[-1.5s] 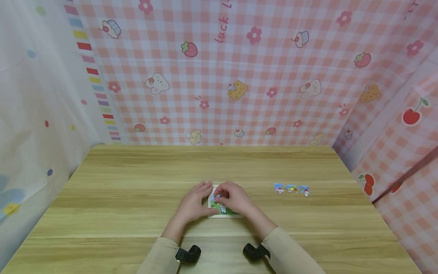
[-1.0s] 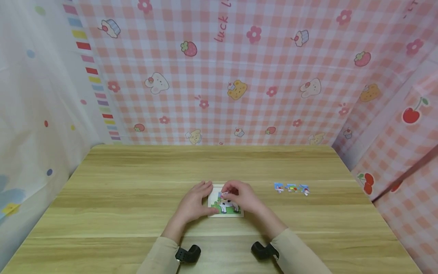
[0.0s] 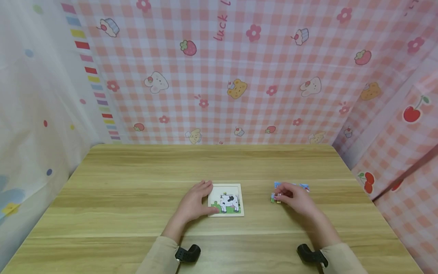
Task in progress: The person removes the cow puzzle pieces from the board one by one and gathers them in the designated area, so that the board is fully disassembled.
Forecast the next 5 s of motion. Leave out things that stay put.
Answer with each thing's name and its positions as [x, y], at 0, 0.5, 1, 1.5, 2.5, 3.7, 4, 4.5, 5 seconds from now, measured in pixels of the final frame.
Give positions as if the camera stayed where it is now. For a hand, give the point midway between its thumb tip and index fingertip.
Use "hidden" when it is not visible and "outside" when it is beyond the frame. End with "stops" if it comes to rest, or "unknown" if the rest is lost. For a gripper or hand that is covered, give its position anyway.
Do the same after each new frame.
right hand: [271, 193] [276, 193] [276, 192] [272, 189] [238, 192] [223, 197] stops

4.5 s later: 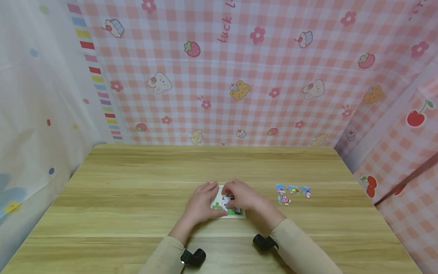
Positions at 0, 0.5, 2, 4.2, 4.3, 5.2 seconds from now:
white cow body puzzle piece: [227, 201] [227, 200] [242, 197] [297, 201] stops
right hand: [224, 198] [223, 198] [238, 192] [290, 196] [290, 195] [256, 194]

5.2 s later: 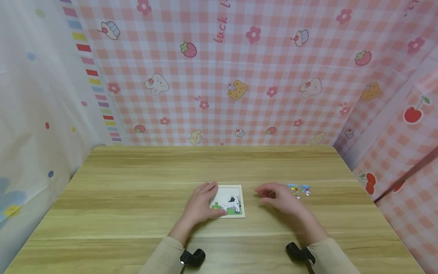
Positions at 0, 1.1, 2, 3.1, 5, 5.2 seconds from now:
black-spotted cow rump puzzle piece: [235, 200] [234, 200] [234, 200] [235, 200] [296, 199] [305, 199]
right hand: [255, 193] [231, 198] [231, 197] [231, 197] [290, 194] [298, 194]

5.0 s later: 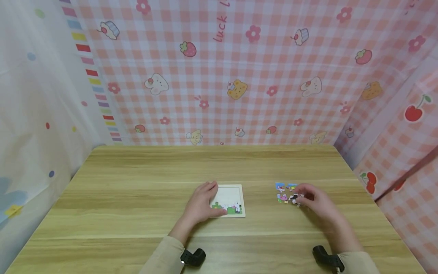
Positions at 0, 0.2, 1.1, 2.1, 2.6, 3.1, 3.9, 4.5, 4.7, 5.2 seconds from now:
black-spotted cow rump puzzle piece: [296, 199] [306, 198] [309, 200] stops
right hand: [290, 193] [299, 194] [303, 196] [292, 191] [269, 193] [246, 196] [219, 201] [218, 204] stops

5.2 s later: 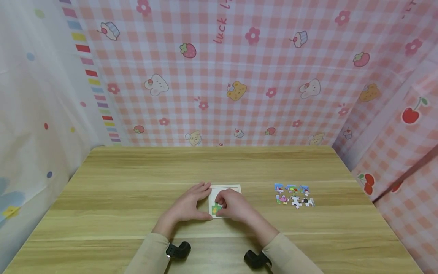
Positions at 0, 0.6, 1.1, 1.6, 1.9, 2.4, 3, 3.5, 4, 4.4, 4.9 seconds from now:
green and yellow grass puzzle piece: [216, 209] [216, 209] [217, 208] [231, 209] [254, 210] [282, 212] stops
right hand: [216, 206] [216, 202] [216, 201] [230, 202] [251, 203] [277, 204] [279, 204] [279, 202] [257, 201] [238, 202] [229, 204]

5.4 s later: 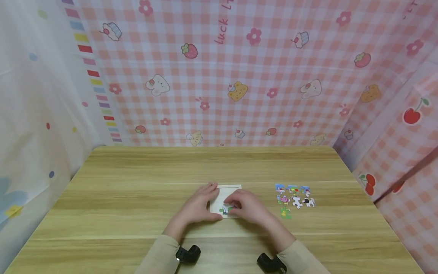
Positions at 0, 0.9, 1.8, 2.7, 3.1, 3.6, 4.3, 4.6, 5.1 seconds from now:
cow front legs puzzle piece: [227, 211] [226, 210] [227, 210] [248, 211] [272, 212] [294, 211] [300, 214] stops
right hand: [226, 205] [224, 207] [226, 204] [246, 206] [268, 206] [289, 206] [295, 208] stops

